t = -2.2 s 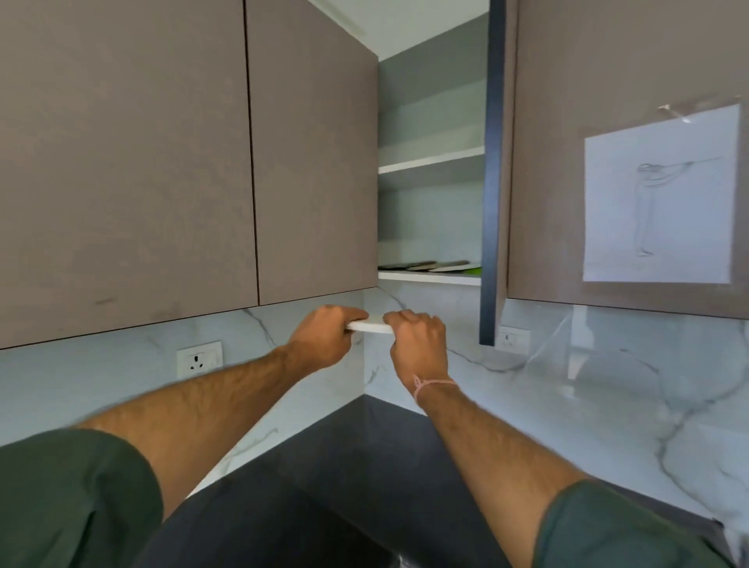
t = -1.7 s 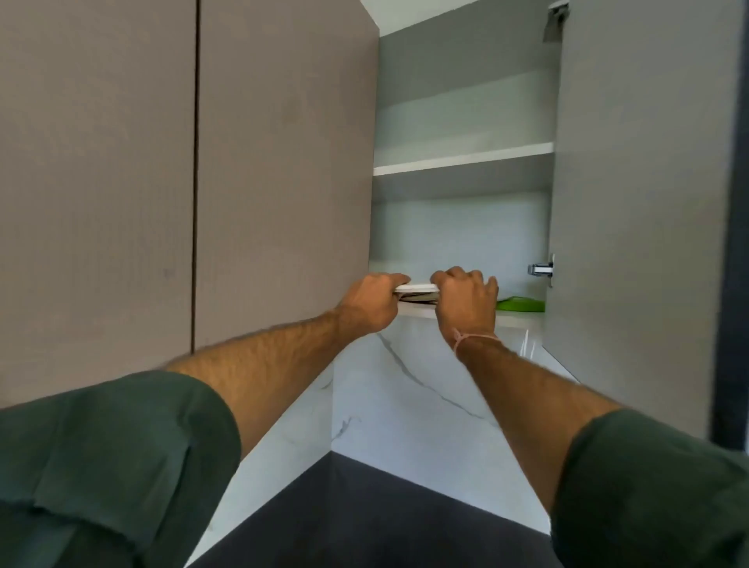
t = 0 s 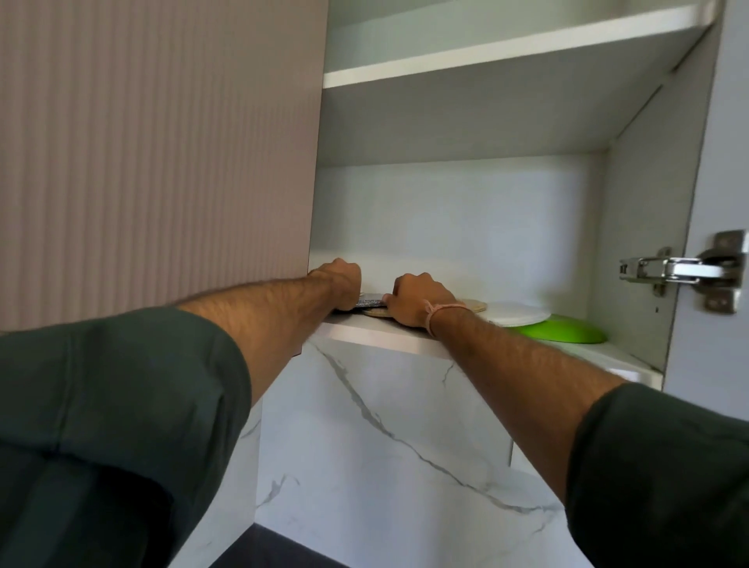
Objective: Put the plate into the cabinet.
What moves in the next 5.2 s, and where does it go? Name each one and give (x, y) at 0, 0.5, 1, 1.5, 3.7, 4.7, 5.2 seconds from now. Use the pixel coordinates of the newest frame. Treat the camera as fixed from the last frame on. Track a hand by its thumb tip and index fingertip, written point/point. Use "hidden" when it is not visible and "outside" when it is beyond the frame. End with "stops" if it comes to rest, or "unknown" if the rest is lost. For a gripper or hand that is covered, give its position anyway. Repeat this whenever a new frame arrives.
left hand: (345, 300)/(342, 288) (373, 333)/(380, 322) (450, 494)/(431, 368) unknown
right hand: (384, 296)/(397, 294) (419, 317)/(429, 307) (602, 446)/(579, 381) unknown

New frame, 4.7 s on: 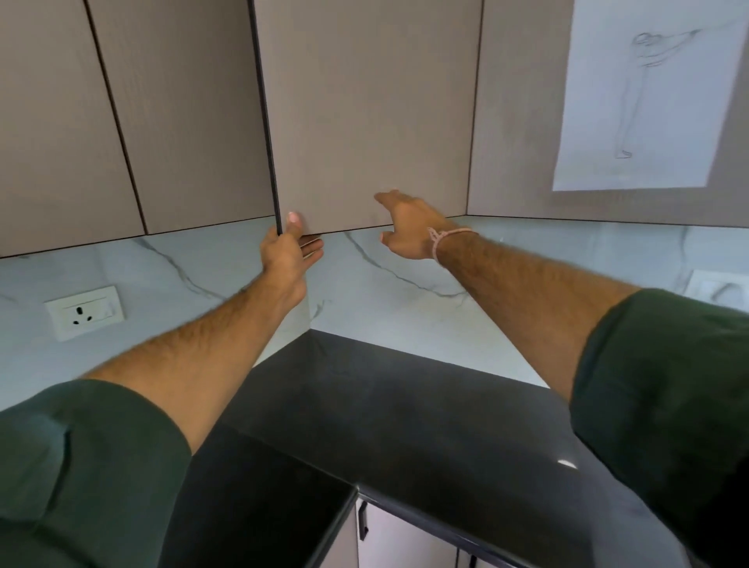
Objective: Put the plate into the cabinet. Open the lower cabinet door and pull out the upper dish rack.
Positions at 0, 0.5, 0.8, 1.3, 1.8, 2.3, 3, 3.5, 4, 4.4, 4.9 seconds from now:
tall taupe cabinet door with dark edge: (369, 111) (350, 137) (361, 142) (383, 146) (382, 148) (358, 121) (358, 121) (358, 121) hidden hidden hidden
left hand: (296, 217)/(298, 225) (284, 208)/(298, 215) (295, 202)/(308, 210) (320, 197)/(332, 206) (331, 203)/(336, 208) (335, 214)/(310, 210) (326, 287)/(306, 273) (416, 481)/(385, 447) outside outside outside
right hand: (384, 234)/(380, 191) (362, 232)/(346, 192) (367, 229)/(349, 194) (375, 223)/(363, 196) (373, 227)/(363, 196) (370, 235)/(367, 202) (400, 322)/(398, 271) (525, 527)/(513, 448) outside outside outside

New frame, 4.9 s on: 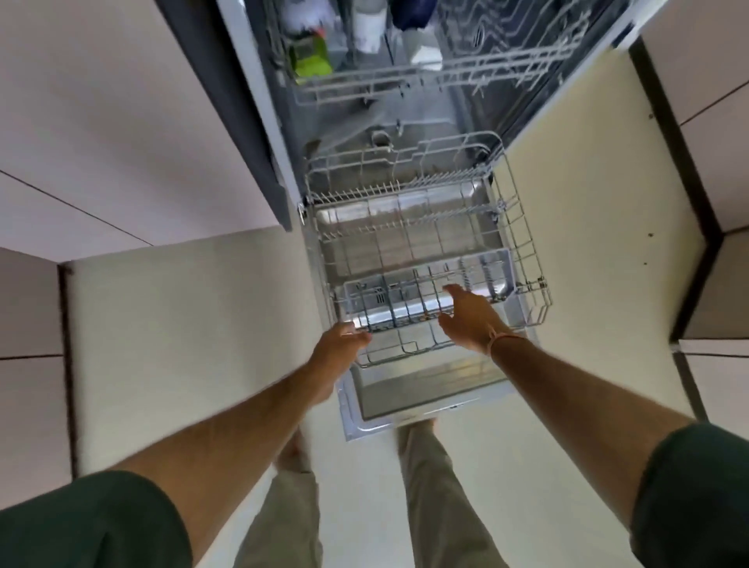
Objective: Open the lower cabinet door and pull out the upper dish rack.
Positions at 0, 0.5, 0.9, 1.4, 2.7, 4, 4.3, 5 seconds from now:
empty wire dish rack: (424, 246) (424, 247) (418, 208) (398, 159) (395, 132) hidden (401, 136) (401, 136)
pinkish cabinet door with black handle: (129, 117) (129, 117) (129, 117) (129, 117) (129, 117) (100, 65) (77, 76) (131, 176)
left hand: (372, 336)/(361, 328) (445, 358)/(439, 352) (430, 302)/(419, 299) (403, 216)/(390, 198) (367, 192)/(342, 168) outside outside (26, 357)/(114, 334)
right hand: (445, 316)/(448, 288) (476, 350)/(476, 344) (455, 282)/(452, 298) (423, 186)/(424, 197) (388, 155)/(393, 162) outside outside (86, 314)/(11, 297)

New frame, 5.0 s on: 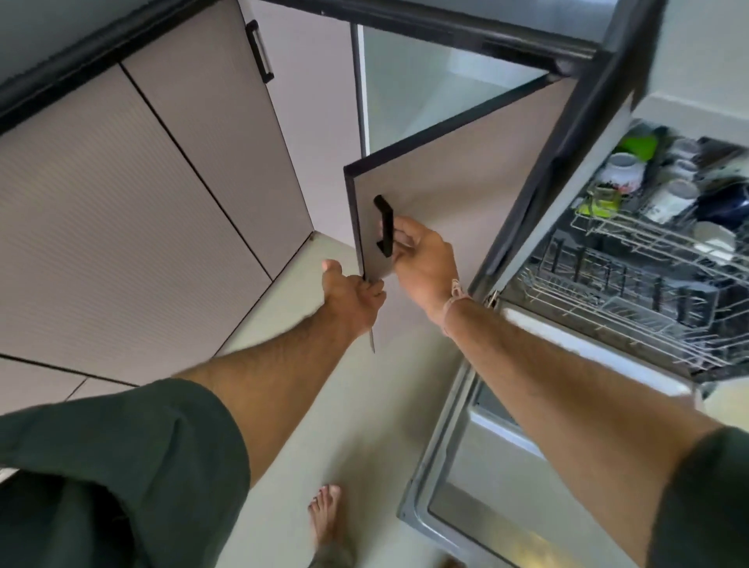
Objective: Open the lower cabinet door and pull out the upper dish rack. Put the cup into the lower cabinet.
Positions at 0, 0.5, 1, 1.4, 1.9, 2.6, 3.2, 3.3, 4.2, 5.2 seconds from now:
pinkish cabinet door with black handle: (451, 205) (523, 244) (527, 230) stops
wire dish rack with cups and bowls: (685, 199) (685, 199) (685, 199) (685, 199) (678, 229) (708, 293) (702, 330) (708, 335) (733, 352) (733, 352)
white cup with tan-rimmed base: (671, 200) (671, 200) (671, 200) (671, 200) (671, 200) (671, 200) (671, 200) (671, 200) (671, 200) (589, 352)
small white cup: (679, 171) (679, 171) (679, 171) (679, 171) (679, 171) (679, 171) (679, 171) (679, 171) (679, 171) (603, 278)
left hand: (332, 260)/(361, 283) (447, 327)/(473, 342) (584, 344)/(611, 370) (735, 247)/(718, 261) (726, 252)/(700, 252) (730, 398)/(714, 393) (701, 472)/(690, 454) (711, 480)/(699, 464) (661, 482)/(671, 475) (675, 371)/(643, 328)
right hand: (399, 257)/(381, 224) (551, 342)/(523, 308) (602, 338)/(593, 298) outside outside (746, 473)/outside (732, 539)/outside (735, 549)/outside outside (669, 312)/(676, 286)

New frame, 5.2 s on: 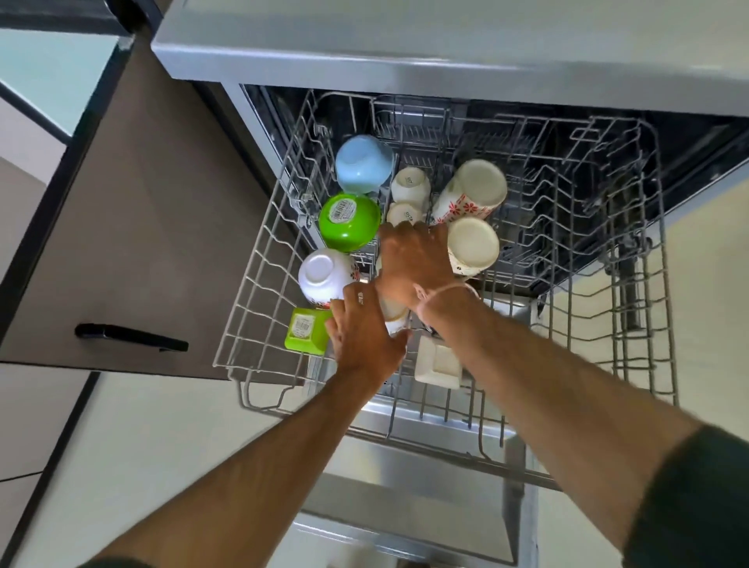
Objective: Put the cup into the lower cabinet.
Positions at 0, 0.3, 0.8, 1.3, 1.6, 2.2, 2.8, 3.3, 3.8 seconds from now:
white cup with tan-rimmed base: (393, 310) (390, 304) (365, 319) outside outside (22, 201) (187, 158) (242, 144) (264, 124)
small white cup: (385, 266) (383, 264) (376, 258) outside outside (49, 146) (222, 137) (252, 116) (266, 103)
left hand: (410, 327)/(374, 291) (406, 321)/(373, 286) (389, 341)/(356, 294) outside outside (44, 221)/(19, 176) (196, 175)/(187, 147) (248, 162)/(240, 136) (266, 139)/(254, 117)
right hand: (381, 271)/(388, 239) (391, 267)/(393, 245) (358, 273)/(381, 237) outside outside (31, 160)/(56, 132) (217, 129)/(231, 111) (255, 110)/(260, 94) (267, 99)/(271, 89)

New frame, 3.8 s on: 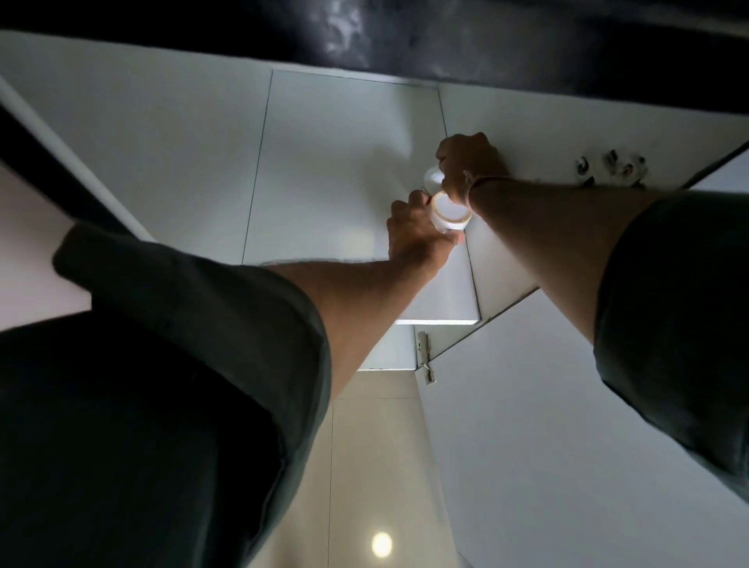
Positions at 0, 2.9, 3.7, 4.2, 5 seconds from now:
small white cup: outside outside outside outside (706, 334)
left hand: (462, 232)/(427, 200) outside unknown
right hand: (448, 175)/(443, 160) outside unknown

